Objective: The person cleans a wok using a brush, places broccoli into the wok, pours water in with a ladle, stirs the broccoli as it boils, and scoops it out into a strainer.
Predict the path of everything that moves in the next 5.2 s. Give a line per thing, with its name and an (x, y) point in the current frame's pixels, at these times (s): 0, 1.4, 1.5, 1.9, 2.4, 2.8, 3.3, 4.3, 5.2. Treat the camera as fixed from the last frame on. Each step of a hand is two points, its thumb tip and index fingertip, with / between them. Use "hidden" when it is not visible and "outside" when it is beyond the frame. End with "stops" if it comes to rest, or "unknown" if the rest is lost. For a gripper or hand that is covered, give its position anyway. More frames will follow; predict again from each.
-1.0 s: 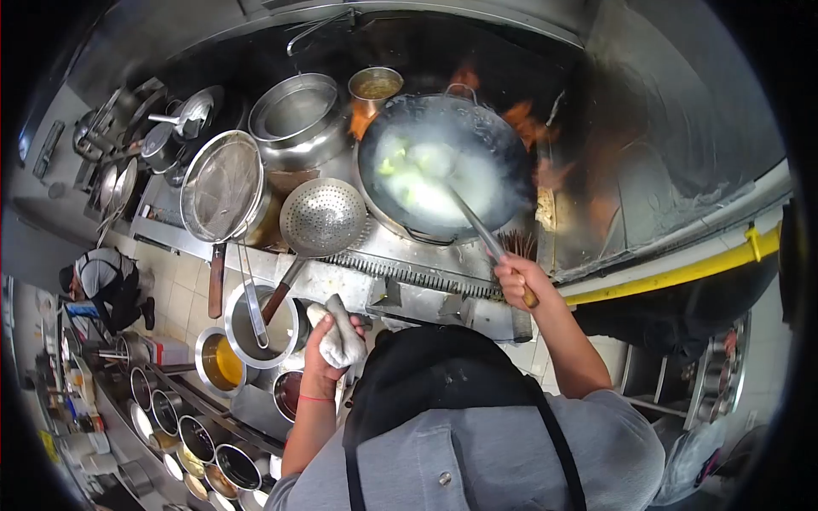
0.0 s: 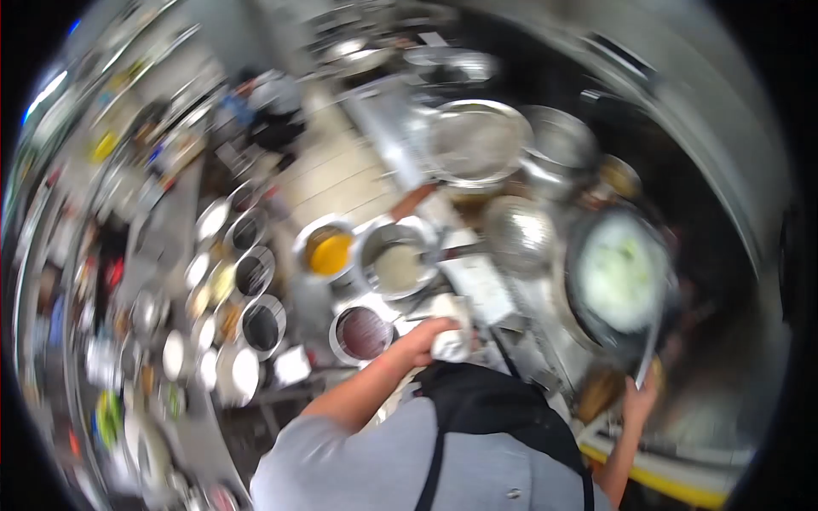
black wok: (620, 281) (620, 281) (620, 281) (620, 281) (620, 281) (620, 281) (620, 281) (620, 283) (589, 300)
long steel ladle: (652, 339) (639, 336) (635, 338) (635, 331) (633, 329) (635, 325) (629, 337) (636, 366) (669, 244)
folded white cloth: (449, 330) (431, 352) (422, 345) (431, 348) (184, 431) (460, 349) (496, 322) (577, 326) (509, 356)
batch of broccoli florets: (626, 266) (626, 266) (626, 266) (626, 266) (626, 266) (626, 266) (626, 266) (609, 268) (576, 280)
left hand: (455, 329)/(469, 330) (433, 361)/(464, 319) (426, 357)/(458, 312) (436, 357)/(465, 315) (225, 457)/(223, 351) (470, 358)/(479, 340) (500, 316)/(508, 324) (588, 319)/(591, 327) (524, 336)/(526, 347)
right hand: (630, 382)/(648, 364) (612, 390)/(643, 374) (616, 389)/(646, 375) (609, 394)/(633, 387) (614, 401)/(641, 383) (620, 388)/(632, 376) (615, 420)/(633, 401) (612, 406)/(628, 395) (701, 293)/(702, 273)

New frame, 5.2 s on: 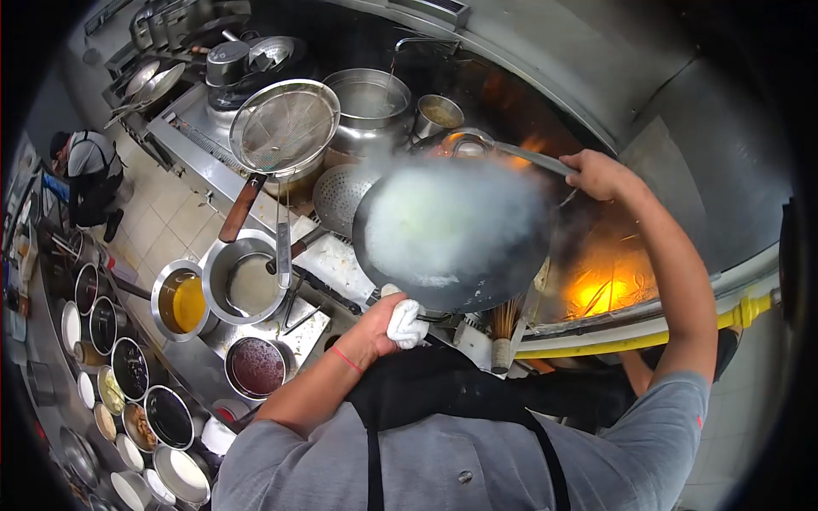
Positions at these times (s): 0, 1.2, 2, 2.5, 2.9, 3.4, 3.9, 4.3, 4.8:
black wok: (454, 233) (464, 198) (452, 219) (477, 199) (479, 207) (474, 219) (447, 200) (425, 178) (481, 224)
long steel ladle: (520, 152) (517, 62) (377, 108) (505, 142) (574, 243) (567, 188) (489, 107) (433, 56) (565, 150)
folded white cloth: (405, 321) (388, 299) (419, 294) (449, 262) (462, 267) (435, 305) (384, 286) (353, 287) (413, 309)
batch of broccoli florets: (432, 220) (351, 208) stops
single broccoli floret: hidden (368, 204) (463, 239) (488, 224) (492, 226) (473, 237) (410, 208) hidden hidden
left hand: (408, 294)/(417, 304) (398, 283)/(408, 295) (433, 283)/(433, 290) (457, 246)/(460, 255) (465, 250)/(472, 256) (443, 284)/(450, 291) (387, 265)/(398, 272) (362, 272)/(377, 281) (424, 295)/(431, 302)
right hand: (571, 184)/(564, 166) (575, 73)/(570, 58) (386, 110)/(391, 114) (537, 163)/(519, 167) (592, 282)/(598, 296) (583, 252)/(588, 227) (550, 125)/(534, 107) (494, 54)/(481, 42) (609, 203)/(606, 172)

